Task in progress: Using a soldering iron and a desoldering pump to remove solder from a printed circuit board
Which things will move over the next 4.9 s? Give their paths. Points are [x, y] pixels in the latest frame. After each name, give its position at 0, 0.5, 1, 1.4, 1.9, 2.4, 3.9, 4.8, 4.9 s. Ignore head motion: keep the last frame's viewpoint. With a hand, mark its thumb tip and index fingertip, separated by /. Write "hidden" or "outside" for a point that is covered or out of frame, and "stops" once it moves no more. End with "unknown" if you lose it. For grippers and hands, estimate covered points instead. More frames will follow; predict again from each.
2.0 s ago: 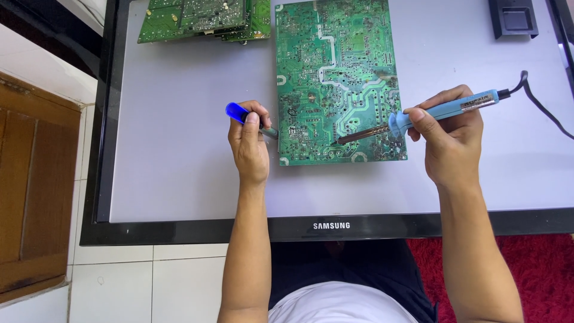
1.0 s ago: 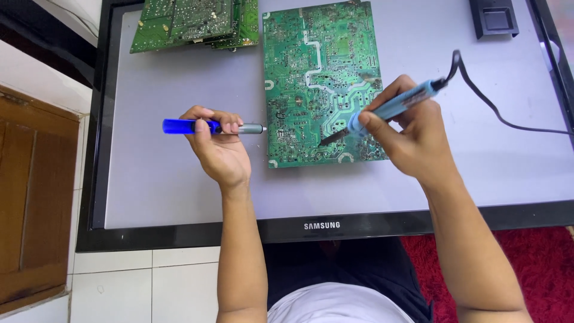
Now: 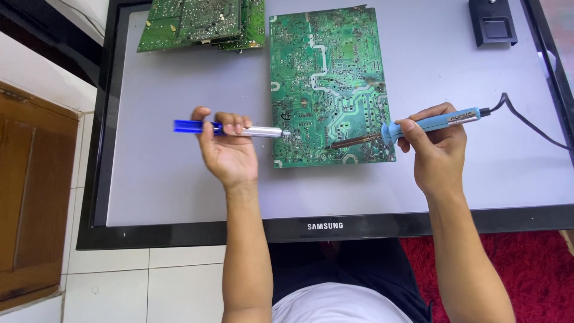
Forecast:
blue and silver desoldering pump: [231, 129] [240, 126] [239, 129] [221, 134] [240, 130] [257, 129] [253, 129] [262, 130] [262, 130]
left hand: [205, 124]/[204, 113] [237, 121]/[245, 120] [235, 124]/[241, 122] [208, 130]/[212, 127] [213, 126]/[216, 124] [231, 122]/[233, 122] [228, 120]/[227, 112] [238, 121]/[236, 115] [237, 122]/[235, 115]
right hand: [405, 118]/[413, 120] [404, 120]/[414, 123] [393, 118]/[406, 120] [397, 114]/[411, 115] [401, 116]/[412, 120] [406, 118]/[415, 121] stops

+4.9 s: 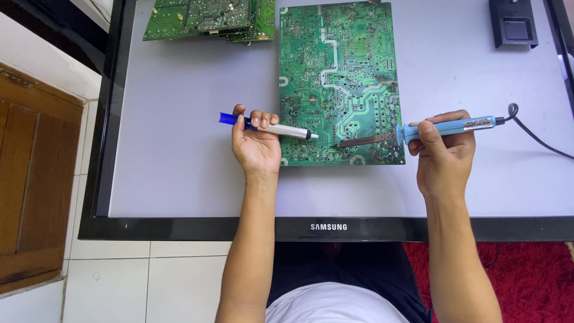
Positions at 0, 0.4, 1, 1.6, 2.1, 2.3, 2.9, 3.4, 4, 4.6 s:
light blue soldering iron: [418, 133] [417, 131] [408, 130] [412, 105] [393, 103] [399, 91] [416, 147] [414, 150] [411, 124] [411, 128]
blue and silver desoldering pump: [268, 127] [268, 127] [269, 128] [268, 128] [268, 128] [267, 127] [266, 131] [267, 129] [266, 130] [255, 130]
right hand: [424, 121]/[432, 124] [410, 124]/[424, 124] [388, 134]/[400, 125] [399, 108]/[410, 102] [369, 113]/[379, 109] [386, 85]/[398, 87] [420, 141]/[428, 140] [420, 143]/[429, 142] [411, 109]/[419, 113] [416, 113]/[422, 118]

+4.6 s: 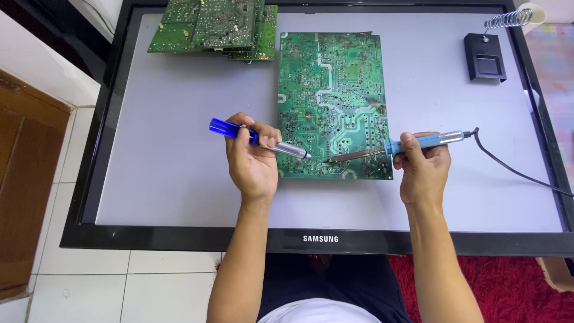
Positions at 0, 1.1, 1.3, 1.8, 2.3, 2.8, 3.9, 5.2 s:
light blue soldering iron: [400, 146] [405, 146] [384, 140] [401, 127] [417, 148] [436, 147] [414, 145] [408, 124]
blue and silver desoldering pump: [259, 140] [283, 141] [283, 141] [287, 144] [298, 142] [302, 144] [229, 133] [269, 133]
left hand: [243, 129]/[248, 122] [273, 130]/[279, 124] [271, 130]/[279, 124] [279, 133]/[288, 128] [296, 133]/[304, 128] [302, 136]/[309, 135] [178, 136]/[214, 130] [245, 117]/[251, 118]
right hand: [405, 132]/[410, 138] [397, 135]/[406, 138] [364, 136]/[379, 133] [396, 115]/[406, 121] [416, 134]/[424, 140] [439, 134]/[448, 145] [408, 134]/[419, 139] [396, 113]/[406, 119]

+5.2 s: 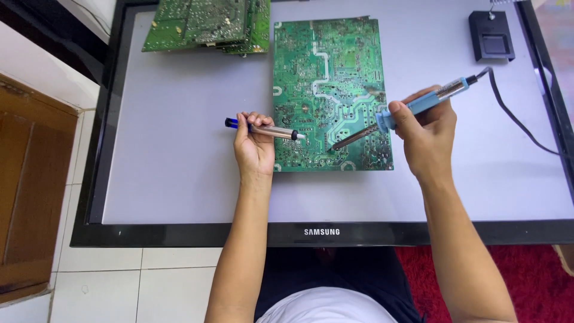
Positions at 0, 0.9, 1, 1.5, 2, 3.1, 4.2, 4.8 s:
light blue soldering iron: [404, 113] [409, 144] [410, 145] [403, 149] [404, 147] [402, 138] [396, 115] [367, 85]
right hand: [390, 102]/[402, 108] [410, 130]/[410, 142] [412, 131]/[412, 142] [405, 135]/[407, 145] [407, 133]/[411, 146] [402, 124]/[404, 134] [390, 100]/[398, 114] [355, 74]/[365, 89]

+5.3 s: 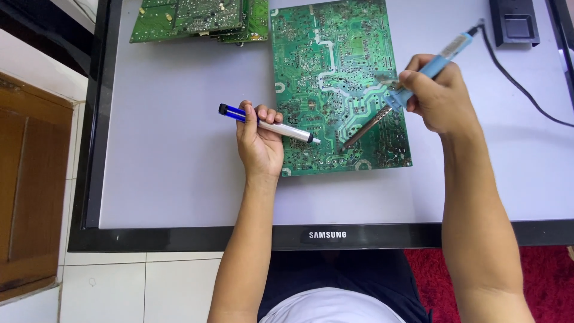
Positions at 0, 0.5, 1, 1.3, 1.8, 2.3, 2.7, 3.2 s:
light blue soldering iron: [407, 90] [409, 99] [421, 135] [425, 143] [429, 139] stops
right hand: [403, 75]/[410, 90] [400, 84]/[403, 95] [425, 117]/[426, 129] [430, 126]/[429, 140] [434, 123]/[434, 137] stops

